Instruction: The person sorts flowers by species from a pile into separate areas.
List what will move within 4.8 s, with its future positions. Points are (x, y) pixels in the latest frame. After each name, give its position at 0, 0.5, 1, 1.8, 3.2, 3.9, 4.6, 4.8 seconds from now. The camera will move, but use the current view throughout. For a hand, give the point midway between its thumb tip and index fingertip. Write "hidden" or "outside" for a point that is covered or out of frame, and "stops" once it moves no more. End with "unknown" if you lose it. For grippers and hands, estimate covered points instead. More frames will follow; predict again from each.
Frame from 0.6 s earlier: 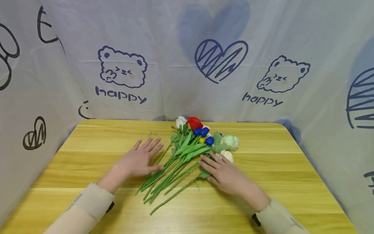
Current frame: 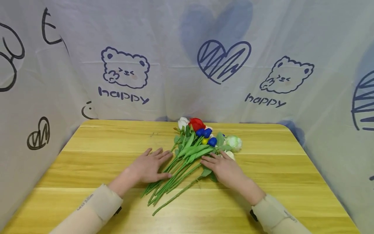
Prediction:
bunch of mixed artificial flowers: (188, 152) (194, 154) (205, 154) (220, 151) (258, 149) (268, 148) (267, 148) (260, 148)
cream white rose: (200, 178) (206, 179) (216, 173) (229, 166) (270, 167) (285, 166) stops
pale green rose: (217, 150) (218, 155) (228, 150) (237, 146) (272, 143) (278, 142) (274, 144) (274, 144)
blue tulip: (193, 156) (199, 158) (210, 157) (223, 154) (261, 154) (274, 154) stops
left hand: (172, 162) (180, 167) (193, 171) (208, 168) (252, 168) unknown
right hand: (206, 161) (214, 168) (214, 164) (224, 161) (260, 163) (275, 162) (288, 167) (287, 167)

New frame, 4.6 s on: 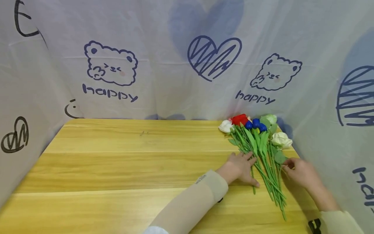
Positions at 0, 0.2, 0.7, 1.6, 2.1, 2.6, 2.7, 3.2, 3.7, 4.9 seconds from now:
bunch of mixed artificial flowers: (259, 147) (250, 147) stops
cream white rose: (277, 162) (277, 162) (277, 162) (278, 163) (280, 163) (278, 161) (280, 161) (284, 147) (246, 129) (187, 128)
right hand: (277, 163) (276, 163) (272, 169) (274, 170) (274, 164) (272, 163) (274, 163) (276, 149) (241, 133) (185, 129)

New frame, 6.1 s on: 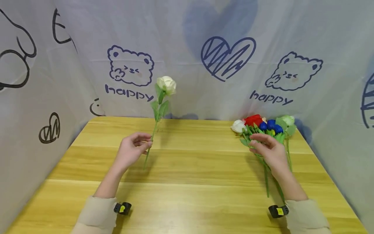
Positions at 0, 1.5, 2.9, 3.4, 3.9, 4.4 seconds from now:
cream white rose: (157, 121) (90, 144) stops
pale green rose: (288, 147) (288, 147) (292, 132) (260, 116) (229, 116) (214, 115)
left hand: (152, 139) (91, 155) (102, 138) (149, 129) (189, 135) (200, 146)
right hand: (246, 138) (282, 161) (284, 147) (254, 136) (227, 134) (211, 132)

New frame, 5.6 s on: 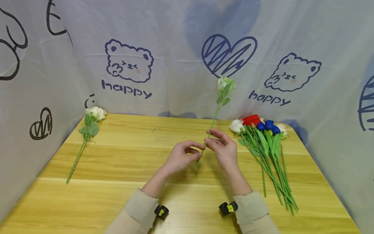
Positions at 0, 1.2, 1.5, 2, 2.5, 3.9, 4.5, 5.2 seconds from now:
pale green rose: (215, 117) (164, 115) (142, 121) (110, 127) (97, 138) (99, 139) (103, 142) (103, 142)
blue tulip: (275, 155) (275, 155) (275, 155) (275, 155) (275, 155) (282, 153) (291, 145) (252, 127)
left hand: (201, 150) (153, 151) (134, 153) (102, 155) (87, 160) (90, 162) (95, 153) (161, 134)
right hand: (206, 134) (255, 144) (269, 153) (270, 161) (270, 164) (272, 163) (273, 152) (238, 133)

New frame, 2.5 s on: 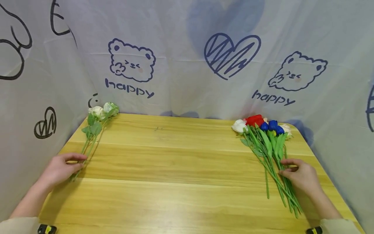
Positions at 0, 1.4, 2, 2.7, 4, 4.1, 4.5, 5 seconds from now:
blue tulip: (278, 156) (284, 155) (288, 145) (251, 125) (214, 128) (213, 128) (214, 128) (203, 126)
left hand: (90, 159) (93, 161) (98, 152) (163, 134) (205, 152) (205, 152) (204, 151) (194, 147)
right hand: (273, 165) (276, 164) (277, 153) (241, 133) (208, 135) (208, 135) (208, 134) (218, 131)

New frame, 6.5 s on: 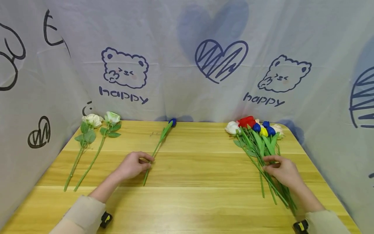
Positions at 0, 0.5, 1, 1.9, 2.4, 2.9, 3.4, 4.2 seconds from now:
blue tulip: (262, 153) (262, 153) (261, 152) (270, 151) (264, 142) (239, 137) (213, 135) (209, 132)
left hand: (153, 161) (154, 163) (154, 163) (154, 164) (158, 150) (186, 144) (199, 150) (200, 155)
right hand: (257, 162) (257, 165) (258, 164) (265, 152) (258, 141) (234, 138) (211, 138) (204, 140)

